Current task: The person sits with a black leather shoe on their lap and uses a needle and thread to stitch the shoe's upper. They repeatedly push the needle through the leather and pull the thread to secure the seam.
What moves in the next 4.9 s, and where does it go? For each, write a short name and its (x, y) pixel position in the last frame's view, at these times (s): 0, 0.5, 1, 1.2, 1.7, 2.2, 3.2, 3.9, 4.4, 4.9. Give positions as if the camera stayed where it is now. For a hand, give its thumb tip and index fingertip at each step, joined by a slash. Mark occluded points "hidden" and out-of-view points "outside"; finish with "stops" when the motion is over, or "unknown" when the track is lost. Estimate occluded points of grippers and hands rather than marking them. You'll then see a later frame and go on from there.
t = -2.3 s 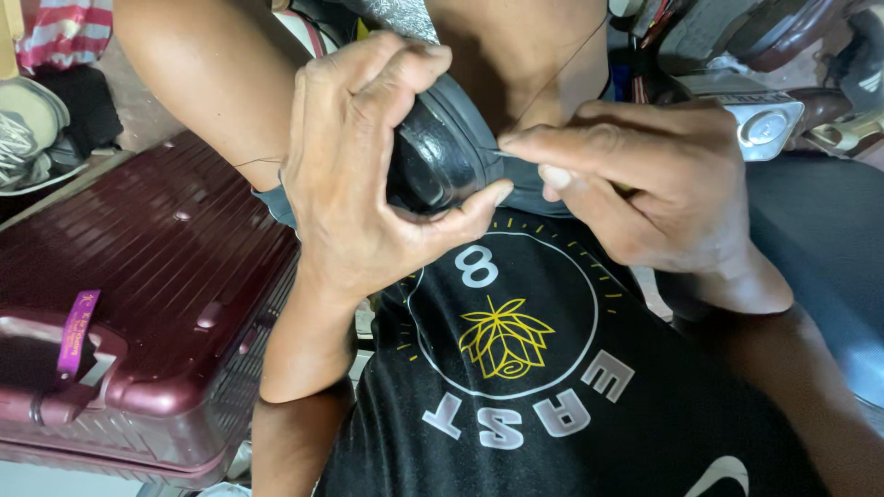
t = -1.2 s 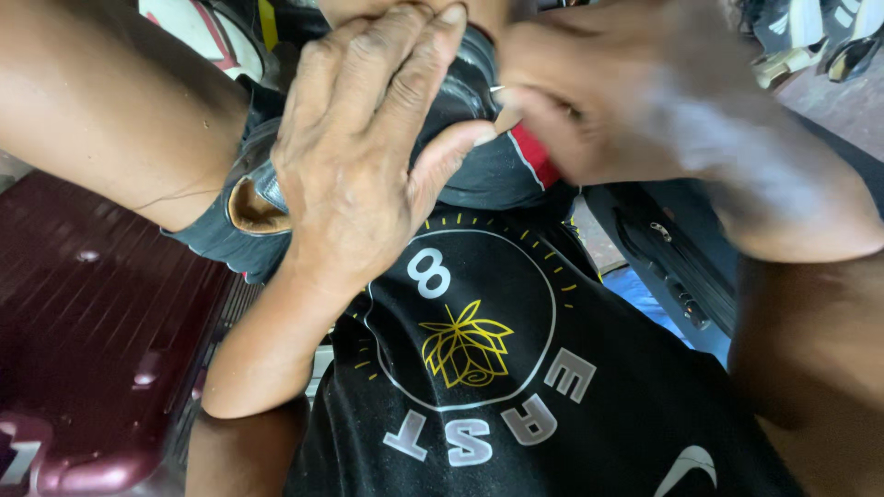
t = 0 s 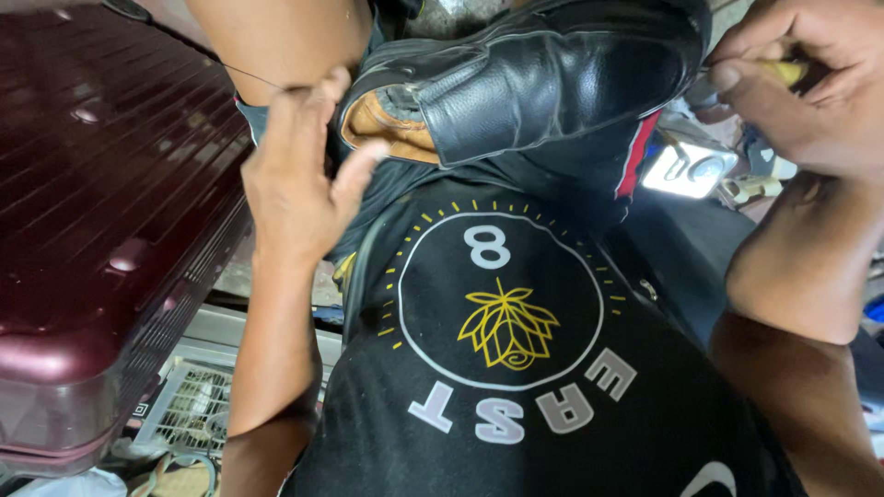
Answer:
black leather shoe: (525, 86) (527, 87) (509, 92) (489, 97) (462, 95) (471, 107) (526, 94) (445, 89) stops
wooden-handled stitching awl: (773, 69) (798, 71) (787, 89) (760, 83) (627, 100) (663, 93) hidden (679, 144) (720, 153) hidden
black thread: (249, 75) hidden hidden hidden (264, 96) (255, 89) hidden (704, 117) (275, 87) (282, 74)
left hand: (386, 141)/(337, 77) (272, 169)/(296, 185) (399, 142)/(410, 141) (420, 149)/(437, 126) (456, 131)/(478, 116) (444, 139)/(465, 121) (521, 150)/(509, 100) (688, 68)/(715, 21) (638, 166)/(716, 66) (651, 159)/(718, 53)
right hand: (728, 69)/(731, 69) (752, 76)/(745, 75) (737, 93)/(738, 85) (722, 94)/(723, 86) (672, 115)/(704, 92) (674, 156)/(710, 119) (707, 168)/(778, 122) (653, 158)/(653, 125) (691, 162)/(704, 135) unknown

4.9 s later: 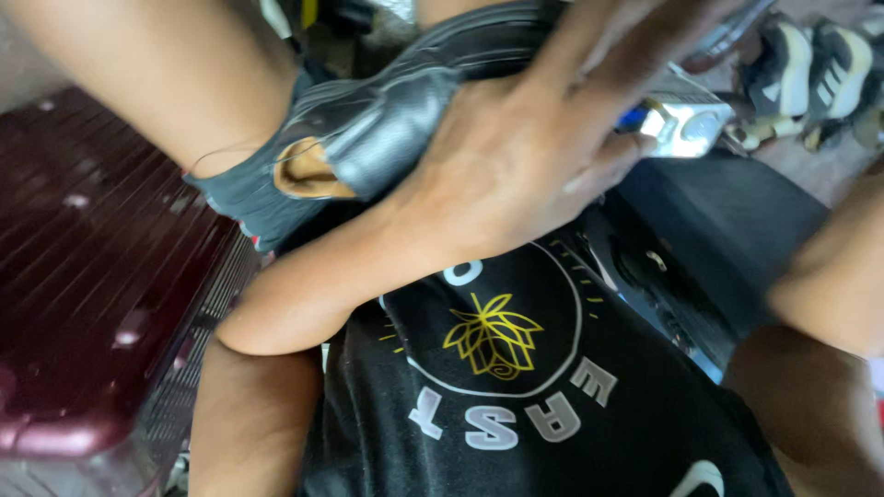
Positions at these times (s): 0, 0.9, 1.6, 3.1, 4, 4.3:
black leather shoe: (394, 113) (454, 115) (473, 84) (485, 76) (423, 82) (417, 87)
wooden-handled stitching awl: hidden hidden outside outside (718, 75) (648, 48)
black thread: (228, 152) hidden (610, 31) outside outside outside
left hand: (615, 144)/(650, 34) (285, 159)/(259, 160) (162, 199)/(185, 215) (322, 199)/(326, 172) (353, 141)/(349, 183) (343, 150)/(317, 197)

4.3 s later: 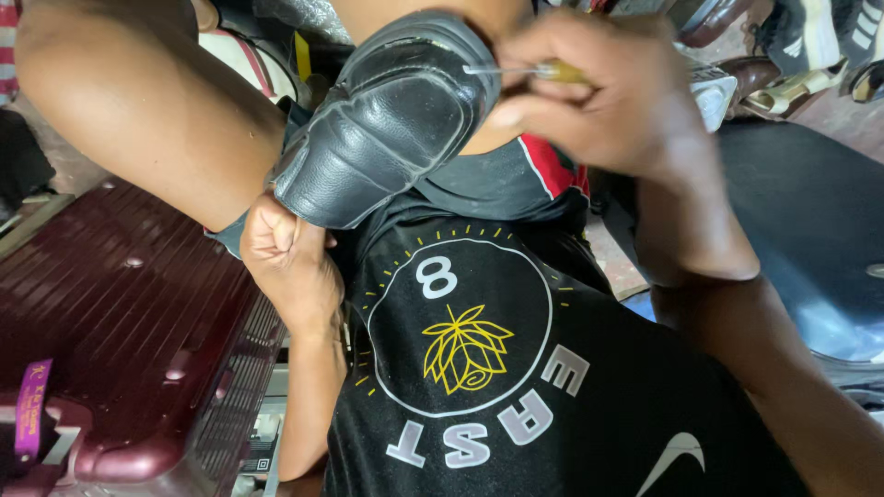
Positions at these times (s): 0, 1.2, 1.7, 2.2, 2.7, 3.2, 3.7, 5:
black leather shoe: (389, 124) (424, 92) (409, 167) (425, 177) (453, 121) (406, 134) (459, 116) (409, 141)
wooden-handled stitching awl: (552, 70) hidden (476, 153) (480, 171) (507, 109) (565, 82) (665, 28) (528, 87)
black thread: (517, 31) (505, 28) (510, 70) (510, 70) (510, 70) hidden hidden hidden
left hand: (317, 197)/(300, 240) (456, 135)/(350, 30) (469, 176)/(389, 103) (481, 192)/(415, 115) (480, 150)/(451, 66) (425, 180)/(355, 77) (252, 258)/(239, 256) (380, 189)/(386, 148)
right hand: (539, 118)/(556, 62) (626, 35)/(598, 26) (506, 152)/(478, 134) (539, 176)/(505, 161) (564, 98)/(544, 103) (525, 98)/(541, 75) (617, 50)/(627, 38) (551, 101)/(551, 78)

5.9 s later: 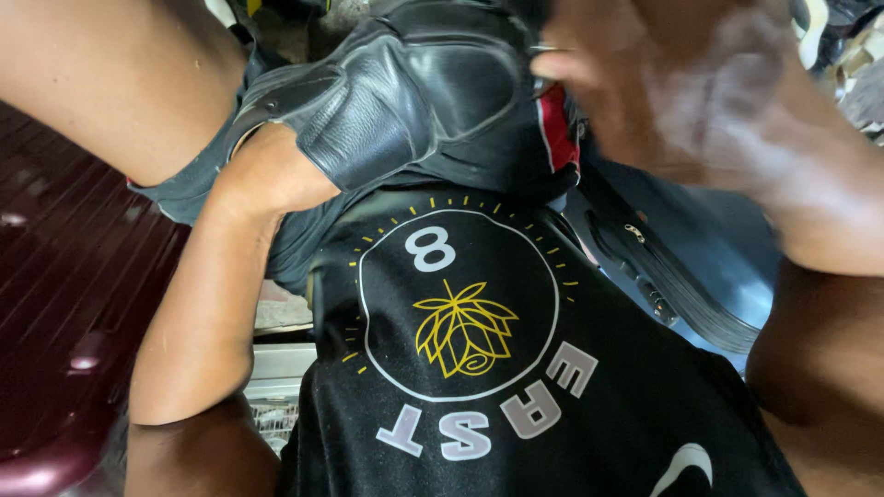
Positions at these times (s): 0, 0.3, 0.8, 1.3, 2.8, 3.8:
black leather shoe: (394, 99) (400, 103) (405, 99) (329, 109) (329, 109) (408, 108)
wooden-handled stitching awl: (541, 50) (579, 45) (655, 66) (697, 41) hidden (630, 40)
black thread: hidden hidden (568, 17) (676, 62) (573, 113) (621, 5)
left hand: (377, 148)/(379, 85) (362, 150)/(362, 106) (291, 189)/(312, 166) (599, 81)/(623, 44) (572, 124)/outside (328, 216)/(262, 191)
right hand: (564, 69)/(596, 9) (601, 71)/(625, 9) (651, 97)/(683, 22) (626, 110)/(694, 49) (691, 30)/(687, 33) (540, 94)/outside

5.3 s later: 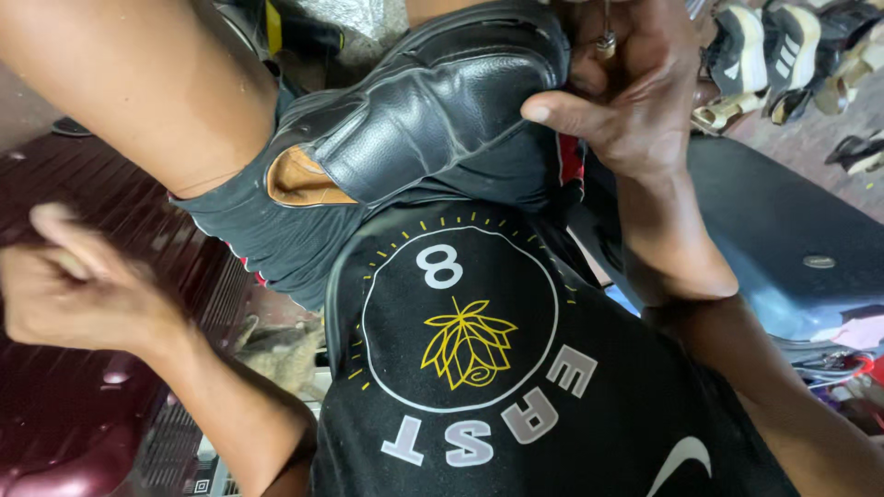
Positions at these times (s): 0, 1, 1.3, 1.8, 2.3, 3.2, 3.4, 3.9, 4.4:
black leather shoe: (421, 110) (425, 111) (414, 111) (414, 111) (414, 111) (453, 119) (436, 164) (439, 175) (470, 133)
wooden-handled stitching awl: (605, 48) (608, 64) (653, 98) hidden hidden (579, 94) (536, 156) (508, 163) (536, 117)
black thread: (200, 191) (209, 192) (579, 36) (591, 45) hidden hidden (549, 67) stops
left hand: (36, 216)/(77, 272) (92, 215)/(133, 259) (147, 190)/(166, 195) (205, 187)/(191, 249) (192, 210)/(188, 261) (525, 165)/(537, 46) (503, 206)/(482, 116) (496, 220)/(480, 132) (512, 166)/(517, 80)
right hand: (531, 105)/outside (531, 117)/outside (592, 164)/(627, 10) (682, 6)/outside outside/(566, 39) (610, 113)/(597, 89) (569, 156)/(547, 140) (551, 173)/(534, 164) (565, 117)/(561, 117)

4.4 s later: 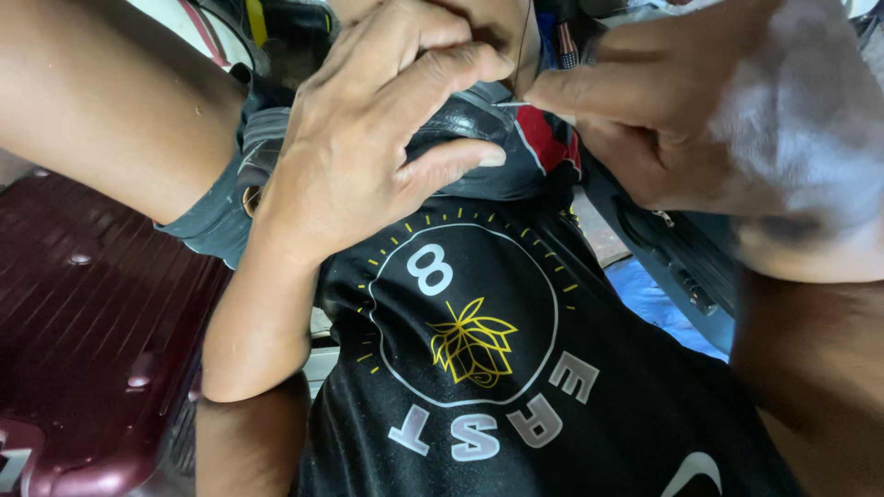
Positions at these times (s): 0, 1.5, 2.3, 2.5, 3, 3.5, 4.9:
black leather shoe: (456, 121) (428, 104) (393, 128) (399, 122) (377, 130) (380, 128) (285, 191)
wooden-handled stitching awl: (519, 104) outside (602, 22) (535, 52) (481, 83) (497, 77) hidden
black thread: (525, 34) hidden hidden hidden (182, 206) (185, 203) (564, 96)
left hand: (490, 167)/(481, 70) (310, 242)/(290, 239) (324, 189)/(336, 199) (343, 191)/(351, 160) (368, 186)/(367, 127) (358, 187)/(357, 138) (495, 107)/(500, 84)
right hand: (553, 100)/(548, 101) (641, 10)/outside (587, 73)/(581, 54) (570, 74)/(562, 51) (549, 127)/(557, 100) (541, 149)/(552, 106) (586, 166)/(628, 86)

